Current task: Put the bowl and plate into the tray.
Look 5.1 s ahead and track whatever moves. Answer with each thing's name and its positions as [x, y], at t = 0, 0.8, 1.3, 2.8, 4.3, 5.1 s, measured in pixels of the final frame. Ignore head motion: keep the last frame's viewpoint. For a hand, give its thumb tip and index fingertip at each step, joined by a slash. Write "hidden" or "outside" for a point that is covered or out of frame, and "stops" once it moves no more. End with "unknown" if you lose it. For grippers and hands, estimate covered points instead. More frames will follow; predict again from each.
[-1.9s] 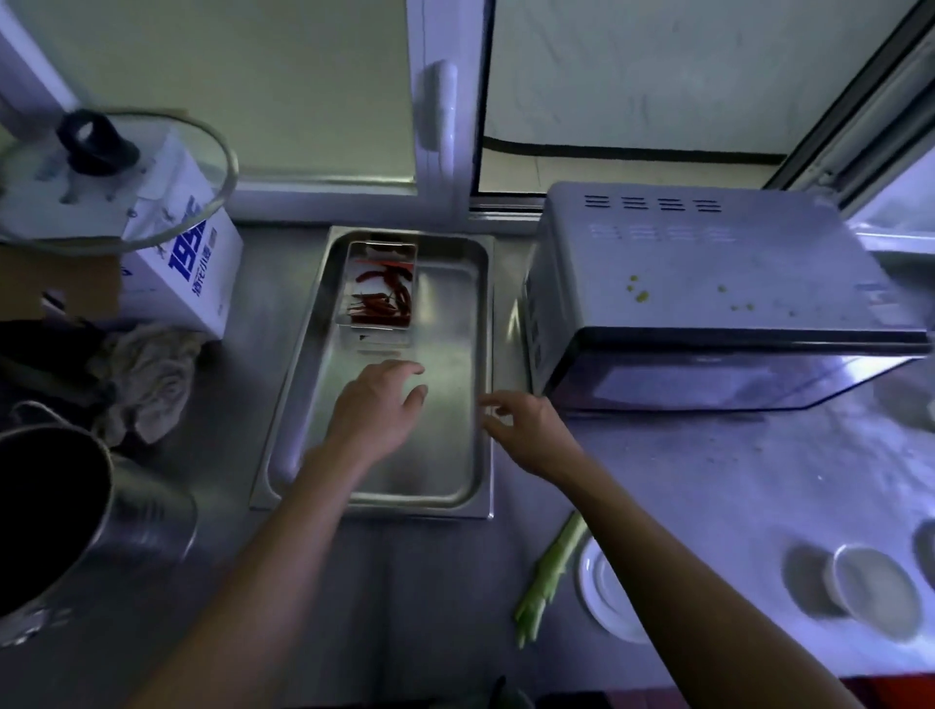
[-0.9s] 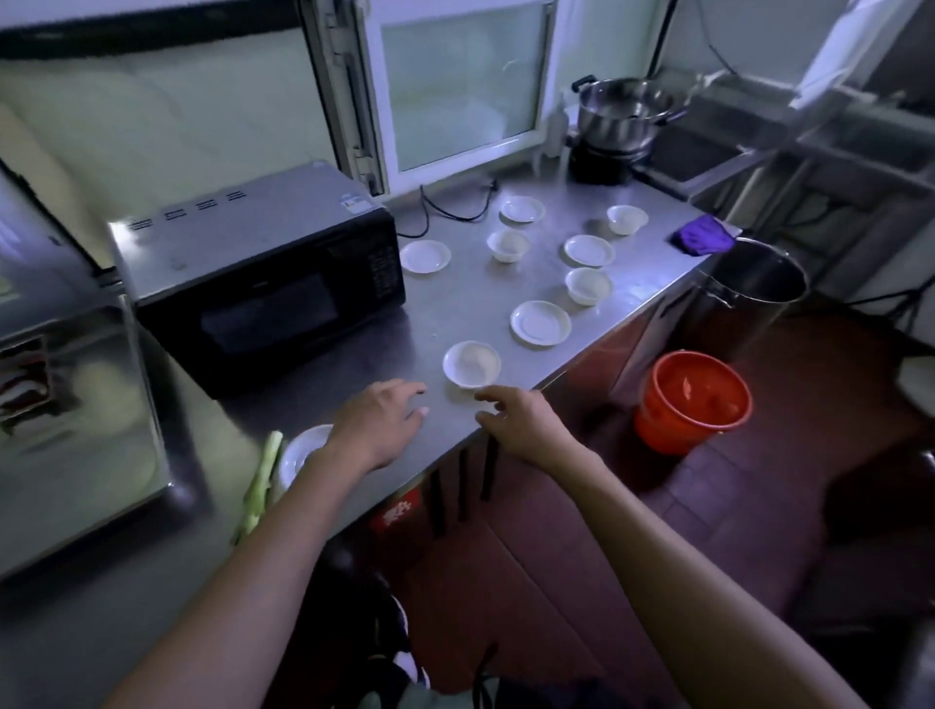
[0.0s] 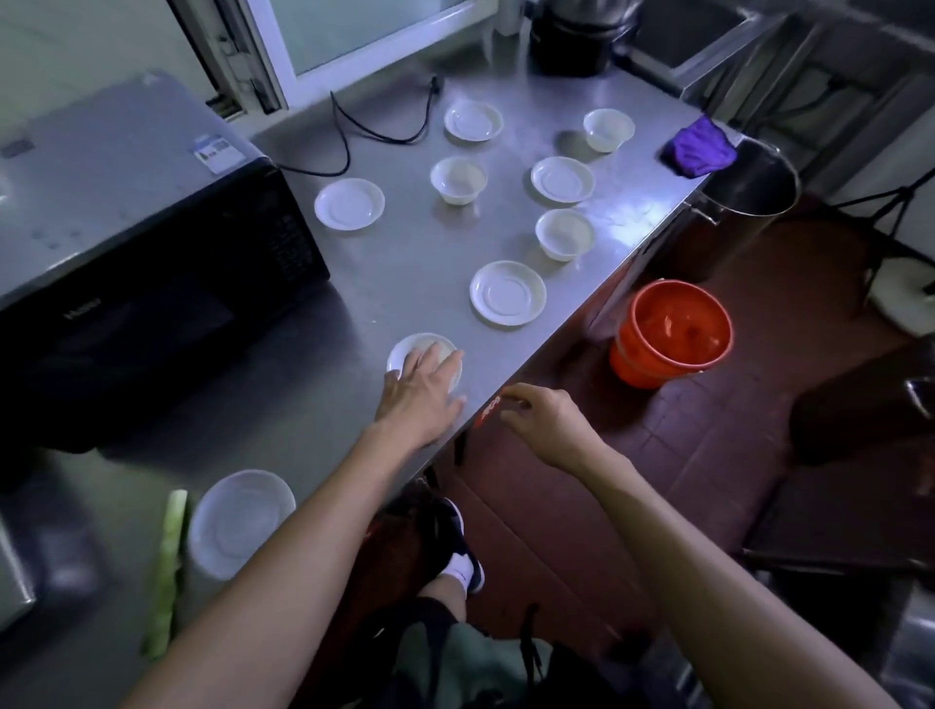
small white bowl: [424, 363] [443, 320] [498, 249] [326, 428] outside outside
small white bowl: [564, 235] [564, 235] [554, 255] [391, 344] outside outside
left hand: [462, 394]/[455, 350] [468, 340]/[461, 283] [530, 261]/[517, 212] [382, 420]/[310, 385] outside outside
right hand: [508, 416]/[497, 399] [515, 314]/[510, 300] [551, 246]/[557, 217] [395, 387]/[361, 326] outside outside

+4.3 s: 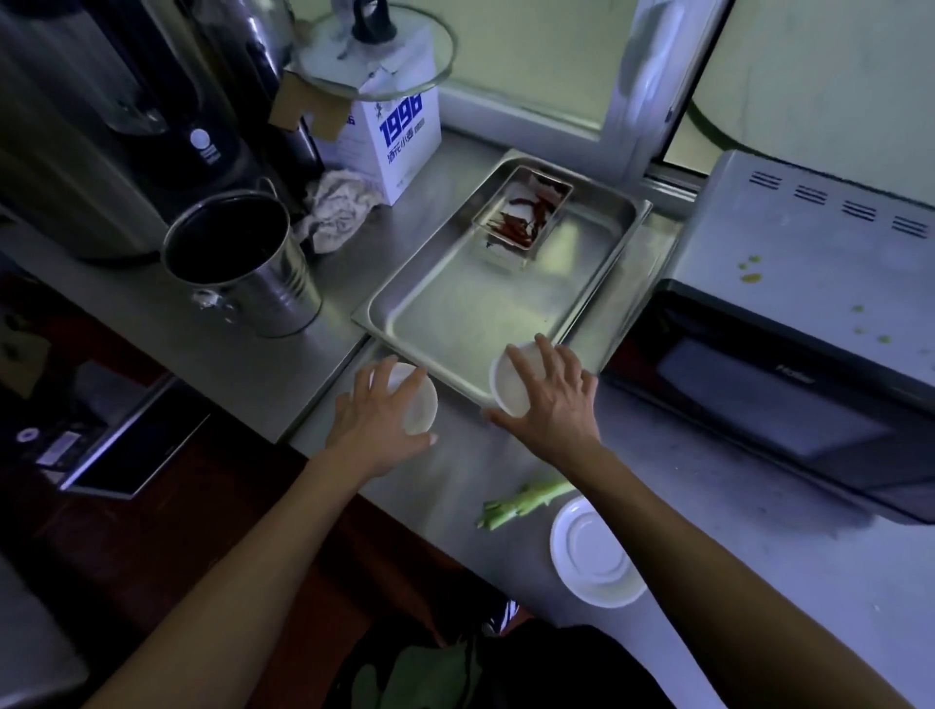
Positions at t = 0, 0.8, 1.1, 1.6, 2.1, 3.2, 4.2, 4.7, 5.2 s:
small white bowl: [403, 399] [455, 276] [468, 268] [469, 264] [449, 249] hidden hidden hidden hidden
small white bowl: [524, 380] [502, 261] [495, 241] [497, 230] [455, 213] [436, 232] [431, 298] hidden hidden
left hand: [436, 437]/[420, 365] [468, 310]/[478, 258] [476, 302]/[490, 254] [480, 302]/[493, 251] [427, 257]/[434, 229] [412, 258]/[423, 238] [560, 527]/[601, 496] outside outside
right hand: [487, 411]/[514, 350] [481, 309]/[529, 276] [475, 292]/[526, 269] [478, 277]/[524, 263] [442, 260]/[479, 233] [433, 282]/[468, 244] [584, 600]/[678, 588] outside outside

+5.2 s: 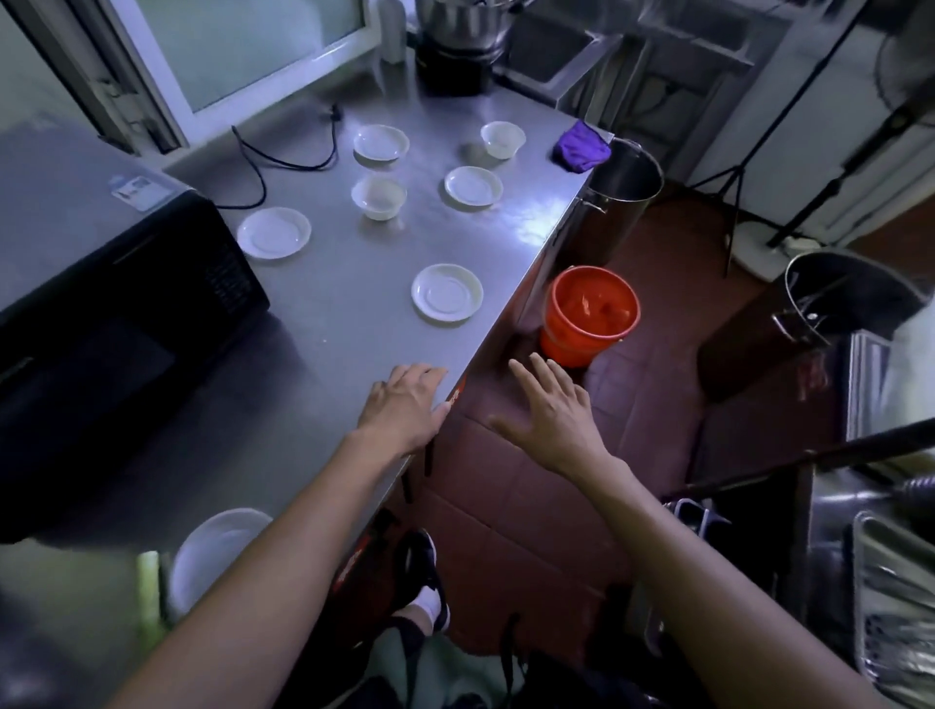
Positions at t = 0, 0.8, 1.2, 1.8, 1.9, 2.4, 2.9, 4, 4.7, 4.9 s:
small white bowl: [378, 197] [378, 197] [378, 197] [378, 197] [378, 197] [379, 192] [383, 200] [463, 154] [433, 228] [444, 277]
small white bowl: [503, 140] [503, 140] [503, 140] [503, 140] [503, 140] [503, 140] [503, 140] [497, 141] [451, 174] [457, 208]
left hand: [448, 399]/[442, 362] [542, 282]/[540, 262] [536, 251]/[529, 233] [480, 221]/[469, 204] [463, 212]/[451, 196] [403, 199]/[385, 177] [414, 206]/[381, 179] [489, 158]/[462, 133] [464, 219]/[417, 203] [476, 262]/[423, 251]
right hand: [492, 416]/[516, 358] [584, 295]/[604, 262] [591, 250]/[599, 226] [528, 218]/[526, 196] [512, 212]/[507, 191] [440, 190]/[432, 173] [448, 177]/[436, 163] [498, 158]/[481, 129] [462, 197]/[426, 164] [473, 235]/[426, 205]

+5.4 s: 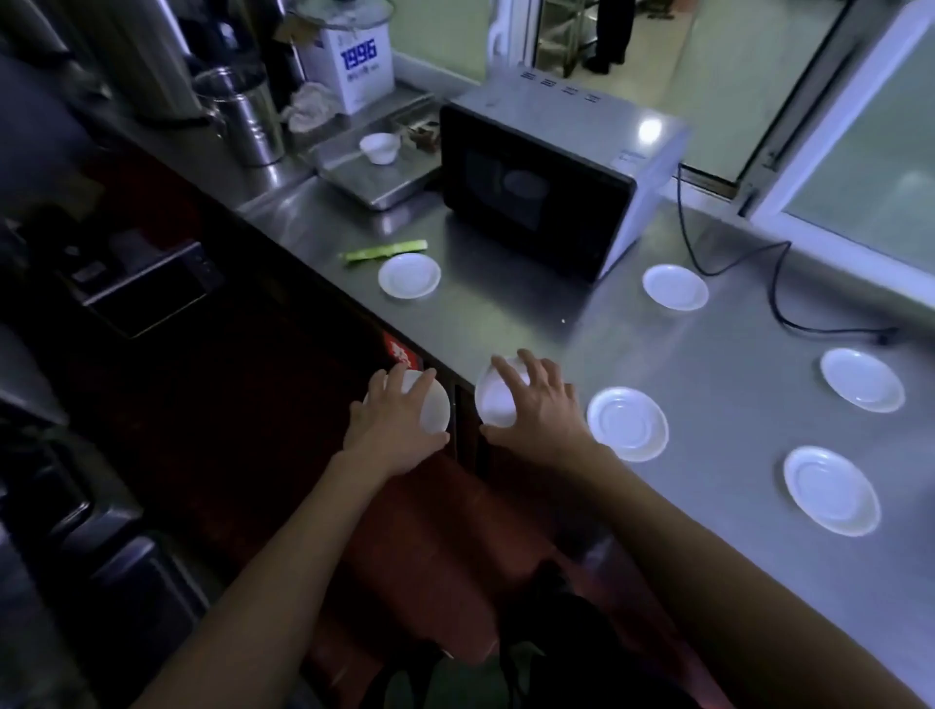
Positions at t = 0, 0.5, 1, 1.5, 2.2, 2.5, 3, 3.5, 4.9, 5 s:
small white bowl: [415, 403] [299, 392] [253, 333] [199, 273] [245, 182] [285, 153] [327, 130] [363, 123] [379, 138] [379, 138]
small white bowl: [507, 395] [395, 357] [338, 298] [284, 250] [318, 192] [337, 162] [377, 151] [382, 144] [400, 138] [392, 130]
left hand: [449, 434]/[429, 366] [336, 413]/[307, 359] [290, 348]/[258, 307] [230, 281]/[208, 252] [261, 198]/[261, 170] [296, 171]/[301, 140] [332, 147]/[343, 121] [364, 139]/[379, 115] [372, 133]/[384, 127] [362, 125]/[372, 121]
right hand: [485, 430]/[498, 356] [382, 395]/[377, 328] [332, 328]/[325, 277] [273, 276]/[272, 232] [298, 212]/[312, 175] [317, 177]/[336, 143] [352, 160]/[377, 133] [356, 145]/[387, 125] [376, 139]/[403, 120] [370, 133]/[396, 112]

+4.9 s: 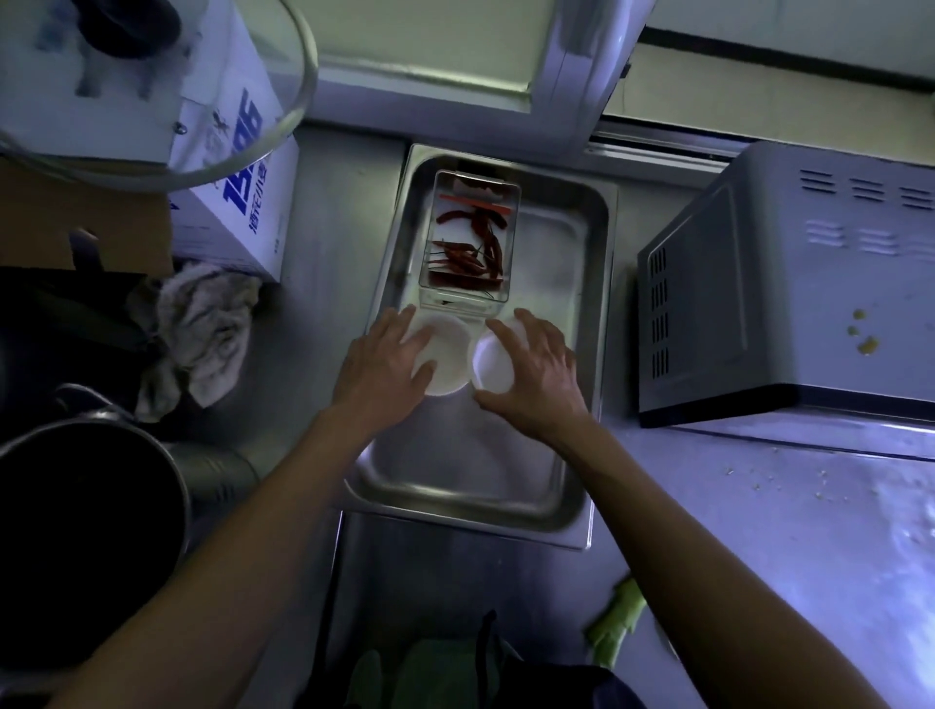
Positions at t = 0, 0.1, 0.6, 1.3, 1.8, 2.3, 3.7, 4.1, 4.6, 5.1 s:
small white bowl: [507, 358] [477, 345] [431, 352] stops
small white plate: [710, 614] [710, 614] [710, 614] [710, 614] [710, 614] [710, 614] [733, 610] [830, 617] outside outside
left hand: [430, 365]/[428, 325] [405, 364]/[404, 329] [358, 388]/[357, 356] [369, 408]/[374, 377] [508, 513]/[517, 470] outside [726, 675]/[782, 596] [822, 679]/[880, 601] outside outside
right hand: [474, 395]/[494, 319] [450, 385]/[468, 307] [405, 385]/[415, 315] [404, 381]/[432, 323] [547, 523]/[578, 471] outside outside/[821, 674] [887, 699]/[909, 661] outside outside

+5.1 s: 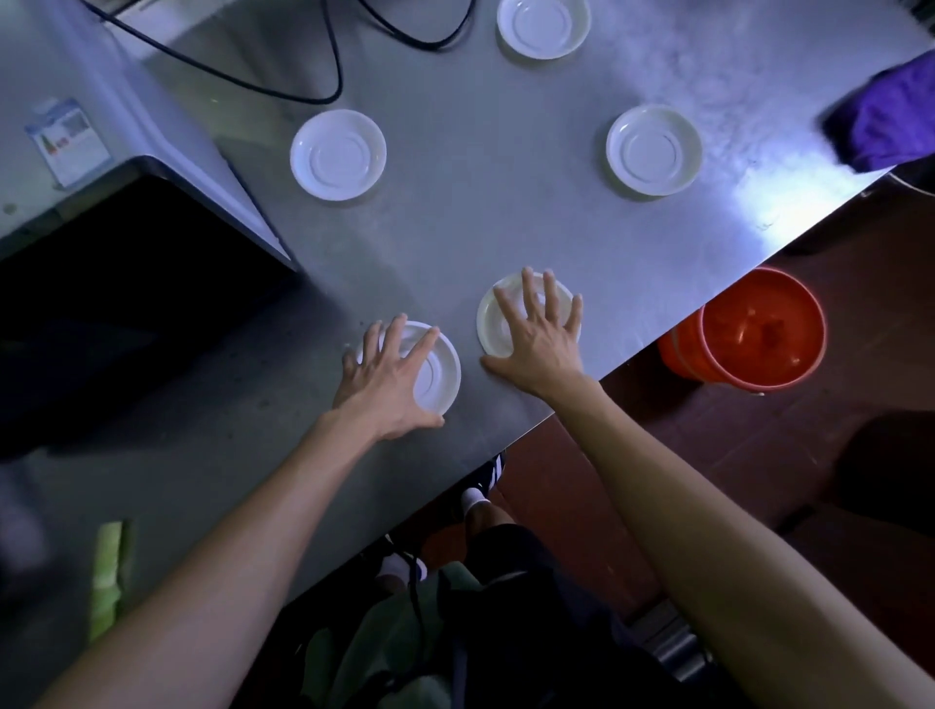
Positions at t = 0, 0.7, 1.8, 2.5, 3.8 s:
small white plate: [413, 370] [315, 441] outside outside outside
small white plate: [526, 319] [422, 368] outside outside outside
left hand: [443, 421]/[432, 325] [363, 484]/[315, 392] outside outside outside
right hand: [483, 360]/[501, 286] [386, 423]/[390, 337] outside outside outside

